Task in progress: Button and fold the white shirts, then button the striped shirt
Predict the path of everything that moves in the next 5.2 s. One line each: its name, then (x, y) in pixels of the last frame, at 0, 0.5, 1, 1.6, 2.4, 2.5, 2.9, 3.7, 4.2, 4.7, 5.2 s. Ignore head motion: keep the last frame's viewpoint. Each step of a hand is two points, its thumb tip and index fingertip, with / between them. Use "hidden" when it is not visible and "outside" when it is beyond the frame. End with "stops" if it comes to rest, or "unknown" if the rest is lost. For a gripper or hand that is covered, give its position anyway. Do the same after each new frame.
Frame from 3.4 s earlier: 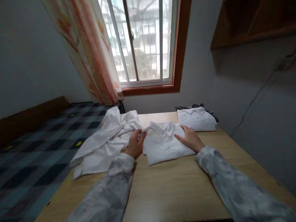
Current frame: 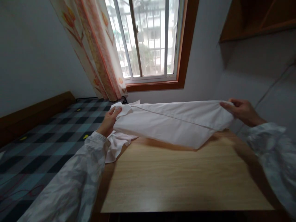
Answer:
white long-sleeved shirt: (173, 122) (170, 135) (175, 132) (177, 134) (178, 133) stops
left hand: (124, 109)/(124, 109) (134, 129)/(130, 126) (148, 132)/(144, 127) (143, 129)/(140, 127) (150, 132)/(146, 130) (150, 131)/(147, 132) (149, 132)/(149, 133) (149, 133)/(150, 134) (147, 136)/(152, 133) (140, 131)/(145, 126) (136, 127)/(136, 125)
right hand: (219, 106)/(221, 112) (187, 125)/(187, 122) (152, 133)/(154, 132) (156, 130)/(156, 130) (151, 130)/(150, 131) (152, 129)/(151, 130) (150, 132)/(150, 134) (150, 130)/(153, 132) (150, 130)/(152, 132) (152, 124)/(154, 126) (155, 132)/(155, 132)

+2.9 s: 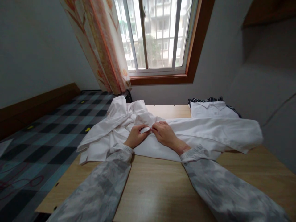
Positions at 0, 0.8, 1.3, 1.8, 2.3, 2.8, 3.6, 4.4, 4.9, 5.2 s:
white long-sleeved shirt: (184, 133) (184, 134) (184, 134) (184, 133) (185, 131) (182, 132) (183, 131) (184, 131) (172, 144) (173, 144)
left hand: (151, 130)/(151, 131) (152, 131)/(153, 132) (149, 134)/(155, 131) (142, 129)/(147, 123) (138, 124)/(137, 122) (156, 131)/(153, 129) (153, 133)/(156, 132) (155, 136)/(159, 137) (150, 131)/(153, 132) (149, 131)/(151, 133)
right hand: (152, 130)/(153, 132) (153, 128)/(155, 131) (153, 128)/(155, 130) (156, 121)/(157, 124) (158, 130)/(159, 130) (158, 126)/(157, 128) (155, 129)/(155, 130) (153, 128)/(154, 130) (163, 129)/(163, 129) (169, 131)/(169, 132)

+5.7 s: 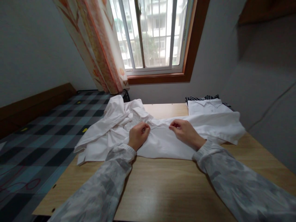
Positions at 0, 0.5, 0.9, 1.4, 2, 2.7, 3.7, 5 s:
left hand: (148, 128)/(150, 131) (163, 130)/(163, 128) (170, 130)/(170, 132) (166, 127)/(164, 133) (160, 129)/(155, 133) (175, 133)/(170, 136) (173, 137)/(172, 139) (174, 125)/(171, 124)
right hand: (170, 127)/(170, 129) (169, 125)/(170, 128) (169, 125)/(170, 128) (175, 119)/(175, 122) (181, 131)/(179, 131) (173, 130)/(173, 131) (174, 129)/(174, 131) (185, 128)/(184, 131)

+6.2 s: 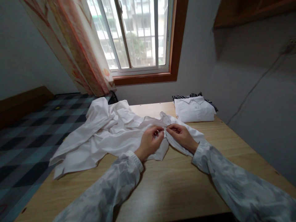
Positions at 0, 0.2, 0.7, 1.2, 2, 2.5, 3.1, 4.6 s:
white long-sleeved shirt: (141, 133) (140, 133) (140, 134) (140, 135) (139, 135) (140, 134) (141, 134) (155, 143)
left hand: (165, 132)/(165, 132) (167, 131)/(166, 132) (167, 133)/(167, 135) (169, 135)/(170, 138) (167, 136)/(165, 138) (169, 139)/(167, 140) (166, 134)/(161, 139) unknown
right hand: (166, 130)/(166, 131) (166, 130)/(166, 132) (165, 130)/(166, 132) (166, 128)/(168, 131) (164, 131)/(166, 134) (165, 133)/(165, 134) (175, 120)/(176, 123) (162, 118)/(161, 117)

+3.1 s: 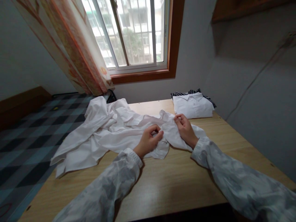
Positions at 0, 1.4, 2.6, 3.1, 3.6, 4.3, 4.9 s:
white long-sleeved shirt: (140, 132) (153, 142) (148, 146) (113, 118) (103, 131) (90, 137) (95, 137)
right hand: (173, 118)/(175, 120) (161, 116)/(160, 115) unknown

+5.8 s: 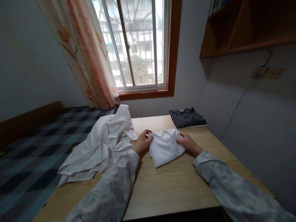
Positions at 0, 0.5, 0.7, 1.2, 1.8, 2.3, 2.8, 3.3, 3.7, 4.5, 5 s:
small white collared shirt: (166, 147) (159, 145) (159, 146) (163, 151) (162, 151) (162, 151) (161, 150) (156, 146) stops
left hand: (155, 137)/(152, 134) (146, 136)/(144, 136) (145, 135)/(143, 140) (156, 142)/(156, 139) (157, 140)/(157, 142) (156, 141)/(156, 145) (154, 137)/(153, 142) (146, 134)/(146, 136) (158, 142)/(157, 140) (158, 142)/(157, 142) (157, 142)/(158, 143)
right hand: (176, 140)/(174, 138) (162, 139)/(165, 135) (164, 141)/(163, 140) (160, 142)/(161, 141) (159, 141)/(158, 141) (158, 139)/(159, 141) (161, 131)/(162, 133) (159, 140)/(162, 140) (160, 136)/(161, 138) (159, 137)/(159, 138) (158, 138)/(158, 140)

